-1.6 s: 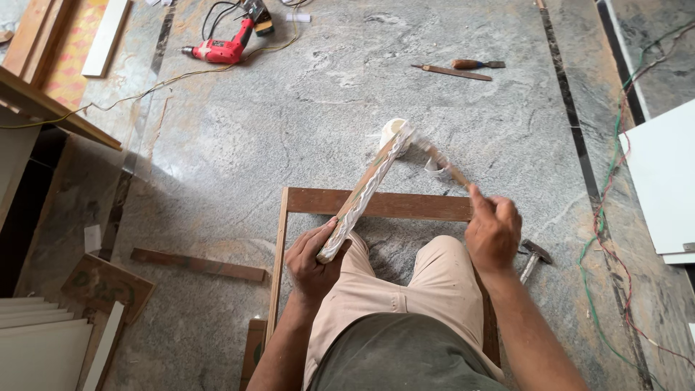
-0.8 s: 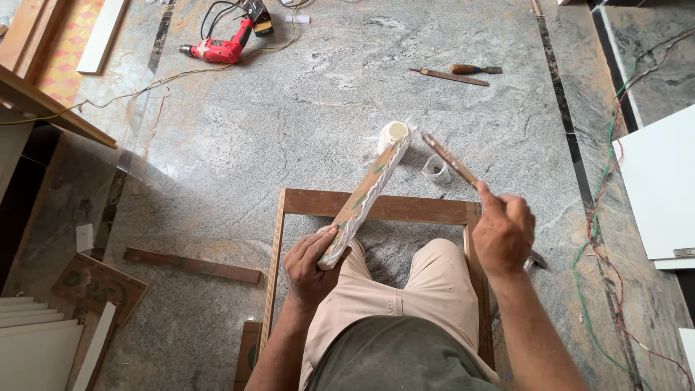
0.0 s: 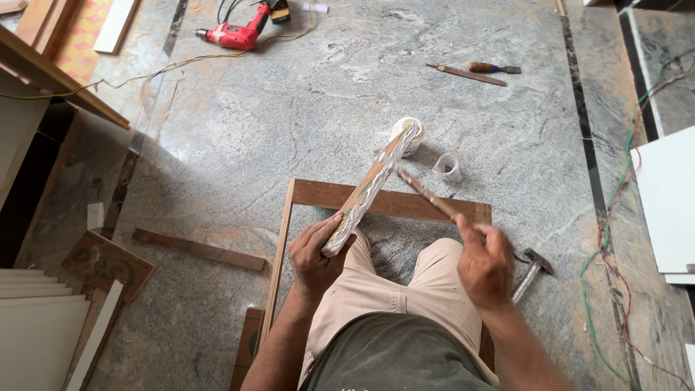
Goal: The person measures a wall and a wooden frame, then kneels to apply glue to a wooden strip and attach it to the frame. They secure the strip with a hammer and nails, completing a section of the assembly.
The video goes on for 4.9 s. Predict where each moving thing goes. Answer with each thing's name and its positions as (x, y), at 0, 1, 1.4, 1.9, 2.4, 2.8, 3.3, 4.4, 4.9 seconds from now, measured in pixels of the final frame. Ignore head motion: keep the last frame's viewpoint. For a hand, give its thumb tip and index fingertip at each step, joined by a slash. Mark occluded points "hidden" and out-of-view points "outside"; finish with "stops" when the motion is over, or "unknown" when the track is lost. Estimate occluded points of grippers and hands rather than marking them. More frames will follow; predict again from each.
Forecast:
plywood board with white laminate face: (370, 190) (359, 181) (365, 184) (367, 188) (363, 187) (355, 181) (354, 179) (341, 175) (337, 175)
wooden glue spreader stick: (432, 200) (403, 249) (417, 223) (452, 176) (434, 188) (408, 219) (401, 217) (374, 246) (396, 213)
left hand: (354, 235)/(338, 218) (339, 225)/(329, 209) (350, 229)/(334, 212) (345, 233)/(330, 218) (345, 233)/(329, 216) (340, 227)/(323, 209) (340, 222)/(323, 206) (329, 219)/(312, 204) (318, 216)/(305, 207)
right hand: (467, 234)/(463, 216) (451, 277)/(436, 261) (456, 256)/(449, 239) (482, 216)/(477, 198) (465, 231)/(461, 213) (440, 257)/(438, 242) (439, 261)/(435, 241) (424, 285)/(407, 264) (424, 259)/(423, 236)

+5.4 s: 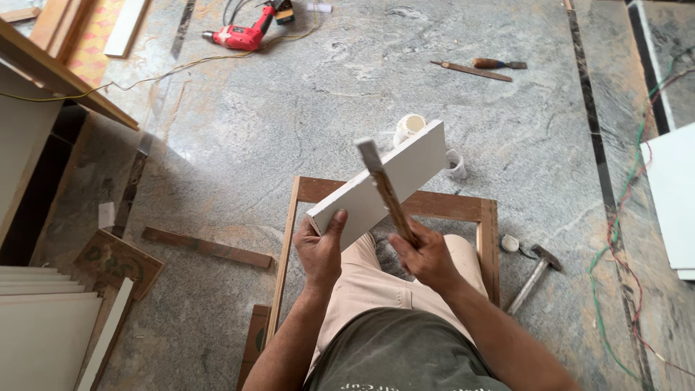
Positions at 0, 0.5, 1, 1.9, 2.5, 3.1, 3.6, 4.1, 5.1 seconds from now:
plywood board with white laminate face: (380, 182) (387, 193) (386, 199) (373, 197) (366, 191) (365, 192) (362, 190) (351, 184) (356, 192)
wooden glue spreader stick: (388, 193) (391, 171) (420, 162) (452, 167) (414, 197) (418, 194) (408, 208) (395, 229) (436, 169)
left hand: (341, 216)/(337, 209) (355, 230)/(347, 218) (349, 241)/(339, 225) (353, 240)/(339, 222) (350, 235)/(335, 217) (351, 235)/(337, 218) (347, 232)/(333, 216) (341, 226)/(326, 212) (328, 232)/(316, 217)
right hand: (392, 241)/(389, 211) (402, 218)/(412, 177) (444, 193)/(450, 161) (479, 207)/(477, 181) (454, 237)/(446, 212) (456, 239)/(445, 216) (450, 255)/(441, 228) (437, 273)/(427, 249) (456, 215)/(456, 189)

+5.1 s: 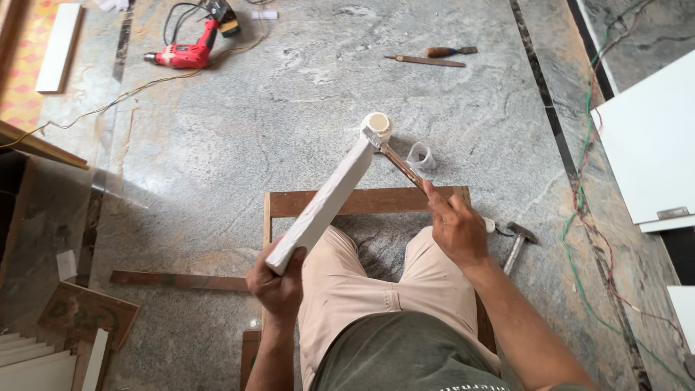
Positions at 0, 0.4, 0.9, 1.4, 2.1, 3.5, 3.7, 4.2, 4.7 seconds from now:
plywood board with white laminate face: (324, 203) (287, 183) (290, 154) (315, 151) (421, 163) (416, 182) stops
wooden glue spreader stick: (402, 166) (417, 150) (370, 90) (370, 94) (400, 69) stops
left hand: (301, 249)/(286, 236) (256, 233)/(254, 238) (251, 184)/(252, 189) (274, 170)/(270, 169) (385, 162)/(383, 150) (392, 196)/(370, 175) (393, 196)/(371, 171) (391, 193)/(378, 178) (391, 190)/(380, 184)
right hand: (428, 209)/(424, 183) (438, 193)/(439, 176) (391, 125)/(393, 112) (394, 130)/(399, 108) (451, 171)/(452, 162) (472, 169)/(452, 180) (474, 170)/(452, 181) (474, 173)/(457, 188) (475, 173)/(457, 191)

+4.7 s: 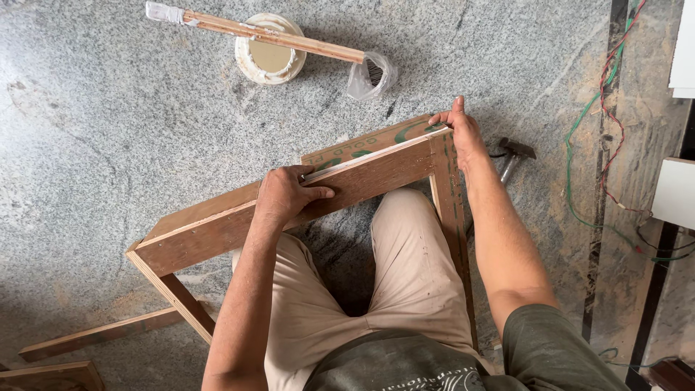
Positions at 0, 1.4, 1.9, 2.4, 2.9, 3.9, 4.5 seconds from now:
plywood board with white laminate face: (371, 143) (370, 146) (361, 147) (358, 152) (352, 151) stops
rectangular wooden frame: (295, 200) (305, 197) (307, 195) (313, 200) (311, 201) (303, 203) (308, 200)
left hand: (332, 197)/(311, 169) (324, 205)/(293, 192) (331, 197)/(285, 168) (302, 215)/(283, 167) (309, 211)/(287, 180) (312, 208)/(286, 181) (304, 209)/(278, 185)
right hand: (462, 97)/(433, 122) (441, 131)/(443, 128) (450, 128)/(447, 131) (450, 131)/(450, 131) (444, 131)/(443, 131) (449, 131)/(447, 129) (444, 140)/(445, 132)

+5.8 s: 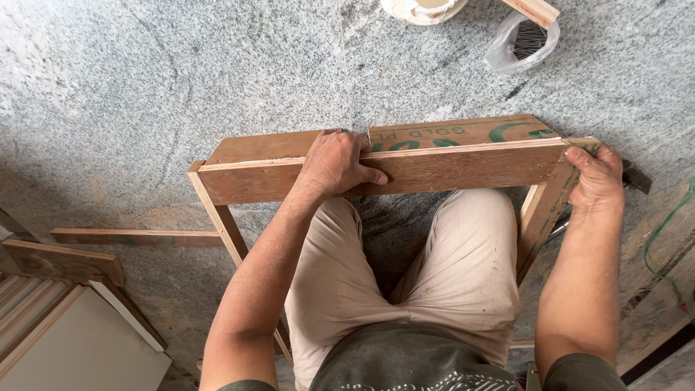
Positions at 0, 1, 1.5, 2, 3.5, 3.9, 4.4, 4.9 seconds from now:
plywood board with white laminate face: (456, 133) (461, 134) (459, 133) (457, 129) (482, 126) stops
left hand: (383, 186)/(359, 164) (389, 195)/(375, 148) (386, 208)/(370, 148) (385, 160)/(361, 145) (407, 204)/(375, 147) (405, 205)/(372, 149) (407, 201)/(371, 146) (416, 194)/(374, 152)
right hand: (571, 150)/(576, 142) (562, 153)/(561, 134) (558, 152)/(558, 134) (560, 150)/(558, 134) (559, 140)/(558, 119) (552, 188)/(599, 184) (552, 200)/(591, 192) (562, 206)/(576, 198)

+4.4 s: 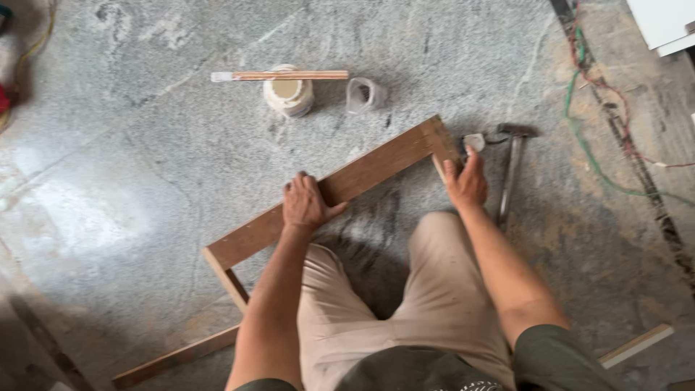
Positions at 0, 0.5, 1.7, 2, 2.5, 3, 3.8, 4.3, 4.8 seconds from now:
metal-handled hammer: (511, 171) (511, 171) (519, 170) (524, 170) (527, 171) (525, 169) (558, 182) (545, 212) (486, 189)
small metal nail: hidden hidden (368, 102) (366, 118) (368, 118) (379, 119) (405, 124) stops
left hand: (348, 203)/(309, 180) (349, 193)/(312, 183) (367, 106)/(361, 94) (368, 117)/(365, 109) (372, 123)/(365, 113) (383, 121)/(379, 115) (405, 128)/(405, 124) stops
right hand: (448, 159)/(471, 143) (458, 160)/(466, 152) (510, 182)/(525, 175) (514, 183)/(526, 176) (517, 184)/(525, 177) (516, 183)/(522, 175) (547, 195)/(554, 190) (534, 235)/(544, 221) (485, 225)/(502, 203)

